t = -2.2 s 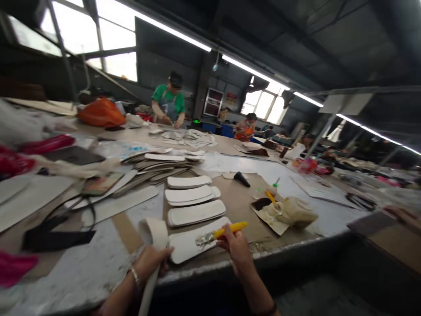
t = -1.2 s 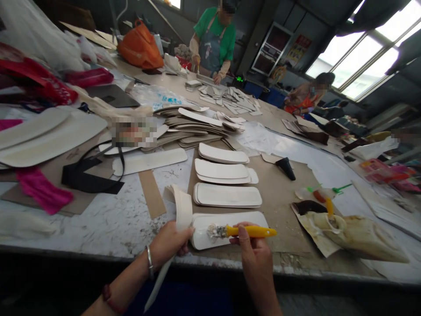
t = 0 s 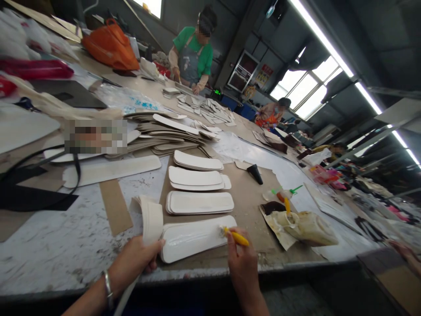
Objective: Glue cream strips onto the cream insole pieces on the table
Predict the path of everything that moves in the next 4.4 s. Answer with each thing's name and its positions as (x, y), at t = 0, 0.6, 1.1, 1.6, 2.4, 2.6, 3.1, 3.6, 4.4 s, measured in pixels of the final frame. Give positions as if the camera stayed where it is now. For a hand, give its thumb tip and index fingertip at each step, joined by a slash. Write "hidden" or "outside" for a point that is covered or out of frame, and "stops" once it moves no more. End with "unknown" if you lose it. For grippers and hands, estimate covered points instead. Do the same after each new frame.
yellow-handled glue brush: (236, 236) (182, 254) (197, 243) (207, 235) (195, 224) (193, 225) (238, 231) (232, 223) (232, 221)
bundle of cream strips: (151, 235) (142, 257) (142, 276) (135, 253) (146, 238) (149, 236) (151, 237) (153, 236) (154, 233)
thin cream strip: hidden hidden (182, 249) (209, 273) (208, 256) (208, 255) (201, 239) (198, 236) (198, 237)
left hand: (165, 240)/(156, 260) (167, 263)/(165, 279) (163, 281)/(167, 283) (163, 248)/(158, 240) (169, 242)/(163, 254) (172, 238)/(164, 254) (171, 239)/(161, 263) (172, 240)/(162, 267) (172, 241)/(163, 268)
right hand: (232, 234)/(229, 231) (158, 251)/(167, 254) unknown

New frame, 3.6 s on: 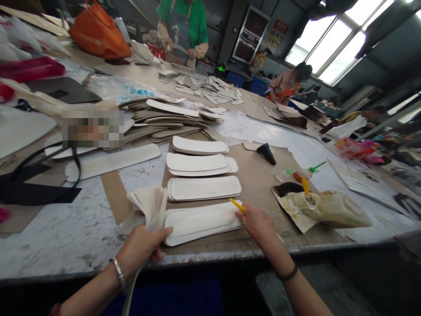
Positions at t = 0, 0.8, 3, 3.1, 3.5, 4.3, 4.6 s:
yellow-handled glue brush: (239, 207) (239, 205) (263, 258) (260, 256) (257, 242) (266, 195) (213, 223)
bundle of cream strips: (151, 224) (154, 221) hidden (121, 251) (122, 240) (137, 213) (145, 226)
cream insole piece: (203, 222) (203, 222) (192, 249) (192, 246) (193, 233) (208, 189) (208, 189)
thin cream strip: (203, 221) (203, 222) (193, 246) (192, 244) (194, 232) (208, 189) (208, 189)
right hand: (240, 212)/(242, 213) (241, 209)/(244, 212) (246, 240)/(247, 257) (243, 238)/(247, 252) (243, 226)/(246, 238) (252, 186)/(251, 196) (218, 208)/(204, 218)

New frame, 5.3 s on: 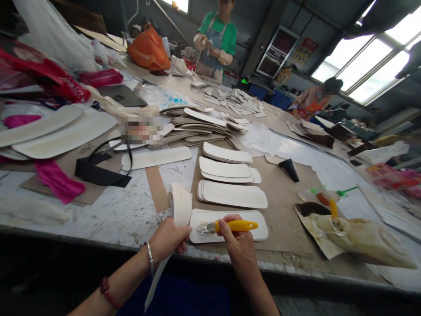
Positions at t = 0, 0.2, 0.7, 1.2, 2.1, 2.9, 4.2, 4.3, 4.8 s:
yellow-handled glue brush: (228, 226) (247, 228) (281, 230) (268, 236) (224, 235) (223, 233) (211, 212) (210, 211) (222, 220)
bundle of cream strips: (180, 218) (181, 217) (181, 217) (178, 219) (184, 240) (177, 237) (179, 216) stops
thin cream strip: hidden hidden hidden hidden (195, 259) (195, 258) (236, 242) (234, 240) (230, 238)
left hand: (193, 231)/(190, 239) (193, 230)/(189, 240) (192, 228)/(187, 241) (193, 225)/(187, 237) (210, 242)/(208, 244) (205, 238)/(203, 233) (195, 215)/(187, 233) (197, 217)/(187, 233) (200, 222)/(188, 239)
right hand: (222, 219)/(223, 223) (238, 221)/(240, 224) (274, 225)/(273, 227) (264, 228)/(262, 230) (205, 228)/(208, 236) (207, 226)/(209, 240) (207, 222)/(217, 227) (207, 222)/(215, 228) (221, 231)/(225, 232)

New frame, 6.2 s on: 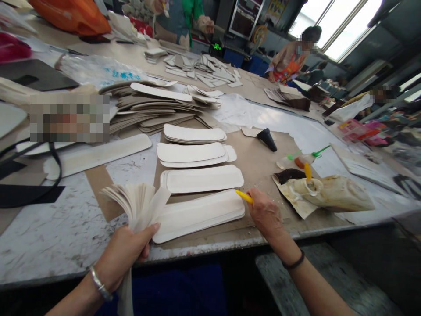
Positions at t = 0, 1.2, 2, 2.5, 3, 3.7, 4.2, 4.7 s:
yellow-handled glue brush: (247, 197) (259, 216) (261, 219) (263, 220) (259, 217) (240, 174) (239, 174) (231, 197)
bundle of cream strips: (137, 221) (103, 241) (113, 239) (114, 234) (115, 229) (156, 168) stops
cream insole piece: (199, 215) (189, 224) (188, 235) (193, 230) (188, 227) (201, 177) stops
thin cream strip: (199, 215) (181, 230) (187, 239) (192, 231) (187, 228) (201, 177) stops
left hand: (161, 223)/(147, 256) (138, 231)/(131, 250) (142, 237)/(134, 247) unknown
right hand: (250, 197)/(246, 198) (239, 207)/(248, 214) (248, 203)/(246, 215) (251, 205)/(248, 216) (245, 204)/(245, 213) (241, 177)/(241, 181) (245, 174)/(244, 179) (232, 188)/(226, 180)

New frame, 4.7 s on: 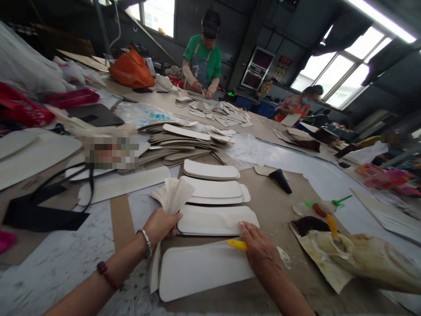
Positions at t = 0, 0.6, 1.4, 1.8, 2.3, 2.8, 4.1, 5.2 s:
yellow-handled glue brush: (243, 247) (236, 245) (231, 248) (257, 234) (254, 216) (252, 214) (246, 215) (247, 216)
left hand: (183, 214)/(177, 228) (186, 216)/(174, 233) (186, 217)/(173, 236) stops
right hand: (245, 235)/(238, 224) (243, 236)/(233, 223) (234, 236)/(226, 223) (264, 231)/(252, 217) (246, 221)/(253, 220) (246, 217)/(251, 219) (250, 219)/(246, 213) (252, 217)/(246, 210)

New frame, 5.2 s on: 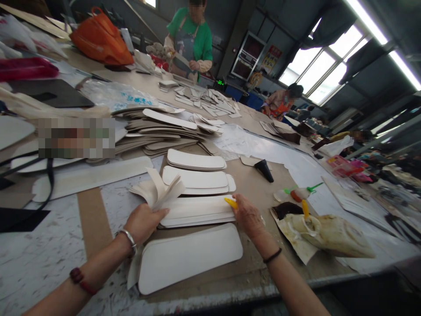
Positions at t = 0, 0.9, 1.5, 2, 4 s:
yellow-handled glue brush: (233, 205) (229, 220) (278, 240) (194, 270) (336, 233)
bundle of cream strips: (155, 200) (154, 200) (151, 201) (106, 269) hidden
left hand: (169, 210)/(156, 226) (169, 210)/(155, 227) (172, 207)/(157, 226) (136, 278)/(123, 292) unknown
right hand: (238, 205)/(232, 199) (236, 219)/(226, 207) (272, 223)/(265, 235) (191, 263)/(188, 261) (326, 228)/(323, 227)

